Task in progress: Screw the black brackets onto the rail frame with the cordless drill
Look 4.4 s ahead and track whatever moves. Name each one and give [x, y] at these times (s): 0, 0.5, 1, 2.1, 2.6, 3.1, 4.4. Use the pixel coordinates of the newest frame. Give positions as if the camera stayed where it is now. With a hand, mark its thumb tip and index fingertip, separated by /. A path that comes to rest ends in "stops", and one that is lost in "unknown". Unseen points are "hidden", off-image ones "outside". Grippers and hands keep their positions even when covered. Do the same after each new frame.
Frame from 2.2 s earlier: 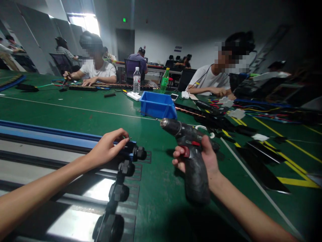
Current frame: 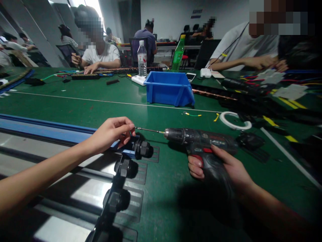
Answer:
black and red cordless drill: [206, 149] [206, 148] [206, 147] [205, 147] [212, 147] [212, 153] [209, 153]
small metal screw: [135, 128] [135, 128] [135, 128] [136, 130] [144, 126] [144, 135] [144, 139]
left hand: [136, 126]/[133, 131] [136, 126]/[133, 132] [136, 126]/[133, 132] [137, 128]/[135, 134] [133, 130]/[132, 125] [138, 154]/[127, 149] [138, 153]/[129, 154]
right hand: [207, 145]/[201, 161] [206, 145]/[200, 163] [207, 145]/[200, 164] [207, 144]/[200, 164] [214, 144]/[207, 159] [214, 151]/[208, 173] [213, 154]/[206, 172]

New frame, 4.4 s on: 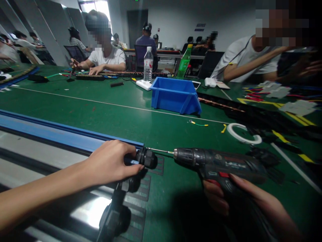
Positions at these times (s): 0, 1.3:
left hand: [142, 165]/[131, 165] [142, 168]/[147, 145]

